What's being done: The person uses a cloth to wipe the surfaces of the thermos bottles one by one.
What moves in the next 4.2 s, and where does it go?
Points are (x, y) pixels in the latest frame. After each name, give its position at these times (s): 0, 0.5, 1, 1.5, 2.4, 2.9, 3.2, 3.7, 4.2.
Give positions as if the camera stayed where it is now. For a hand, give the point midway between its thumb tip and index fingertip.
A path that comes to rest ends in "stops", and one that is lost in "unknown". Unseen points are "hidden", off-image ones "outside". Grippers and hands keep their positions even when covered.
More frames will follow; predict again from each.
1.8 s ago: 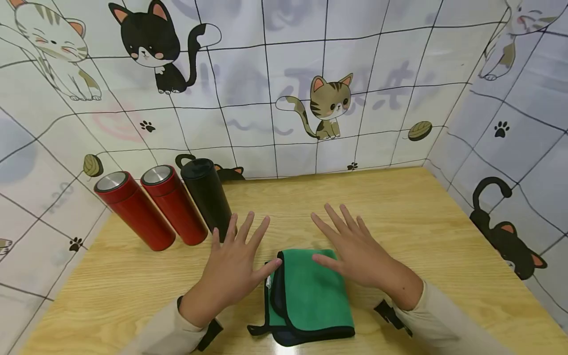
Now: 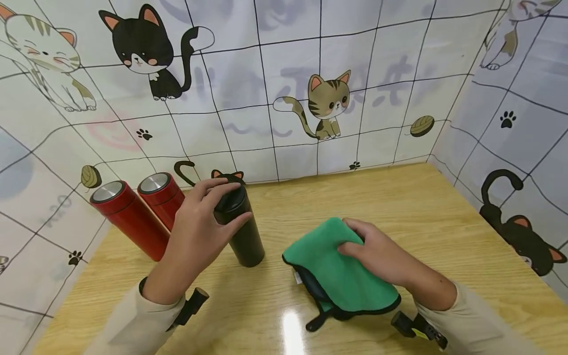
black thermos bottle: (240, 226) (272, 247) (279, 247) stops
green cloth with black trim: (338, 270) (328, 235) (315, 238) (312, 241) (313, 241) (310, 249) (309, 251) (311, 246) (313, 248)
left hand: (248, 201) (284, 221) (292, 219) (290, 219) (290, 219) (286, 224) (289, 226) (291, 225) (294, 224)
right hand: (339, 245) (336, 212) (309, 232) (301, 243) (307, 235) (304, 239) (303, 244) (306, 236) (309, 236)

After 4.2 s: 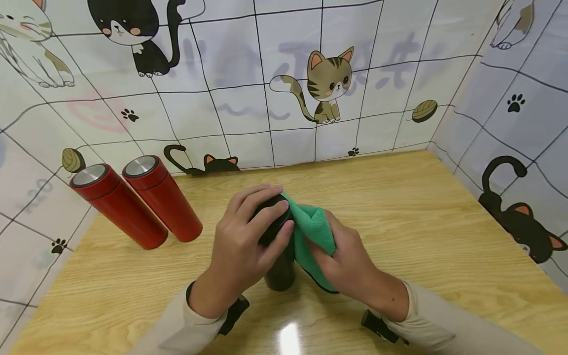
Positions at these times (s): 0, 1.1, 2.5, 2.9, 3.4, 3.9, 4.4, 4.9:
left hand: (293, 214) (292, 212) (290, 213) (287, 206) stops

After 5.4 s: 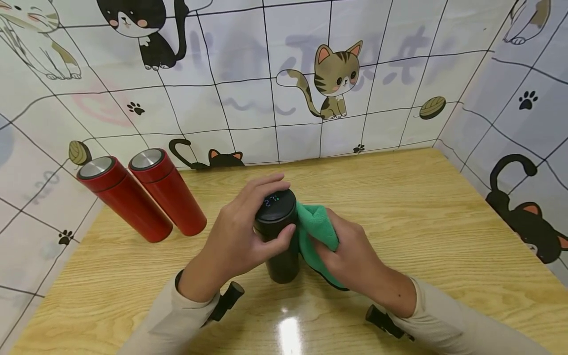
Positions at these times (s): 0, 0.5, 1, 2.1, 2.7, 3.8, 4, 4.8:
left hand: (294, 206) (296, 210) (297, 211) (299, 208) (300, 213) (298, 217) (298, 217) (302, 213)

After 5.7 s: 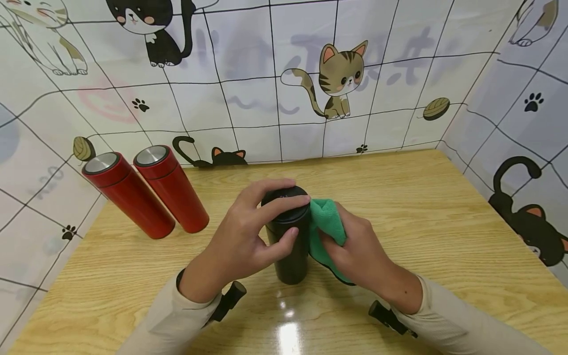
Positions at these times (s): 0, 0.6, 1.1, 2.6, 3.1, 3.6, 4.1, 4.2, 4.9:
left hand: (305, 214) (309, 220) (309, 219) (302, 223) (309, 219) (307, 223) (310, 227) (309, 226) (308, 222)

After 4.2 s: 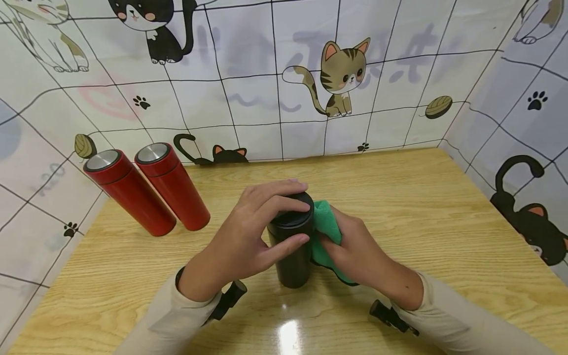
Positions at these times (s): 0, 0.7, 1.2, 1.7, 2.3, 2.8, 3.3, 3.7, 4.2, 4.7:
black thermos bottle: (292, 239) (292, 236) (292, 233) (293, 231) (293, 226) (289, 223) (308, 237) (306, 237) (309, 243) (308, 243)
green cloth with black trim: (327, 234) (328, 232) (327, 231) (333, 228) (336, 223) (344, 203) (354, 198) (331, 201) (331, 210) (331, 211)
left hand: (310, 224) (310, 220) (308, 218) (303, 202) (304, 209) (301, 208) (326, 218) (322, 220) (327, 226) (325, 226)
right hand: (315, 221) (318, 220) (317, 219) (325, 211) (329, 208) (354, 189) (360, 189) (340, 208) (340, 220) (343, 222)

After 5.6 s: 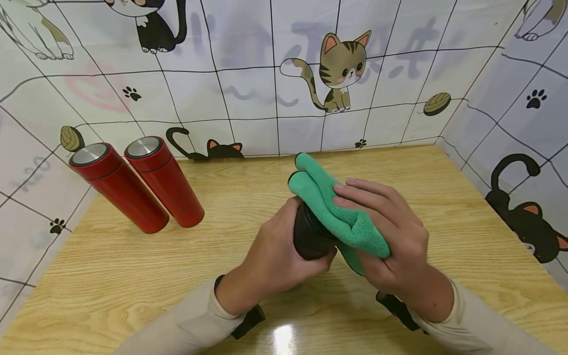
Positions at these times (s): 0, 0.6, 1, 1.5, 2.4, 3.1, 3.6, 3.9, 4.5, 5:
black thermos bottle: (309, 242) (307, 241) (305, 238) (309, 241) (275, 225) (265, 219) (259, 216) (256, 208) (266, 173) (271, 171)
green cloth with black trim: (338, 210) (333, 210) (340, 213) (344, 213) (332, 237) (326, 258) (325, 256) (321, 258) (317, 274) (316, 276)
left hand: (325, 226) (324, 225) (323, 224) (325, 226) (293, 210) (281, 206) (273, 201) (268, 191) (274, 150) (280, 144)
right hand: (348, 215) (346, 221) (354, 222) (349, 211) (322, 207) (316, 222) (318, 218) (316, 221) (322, 241) (320, 244)

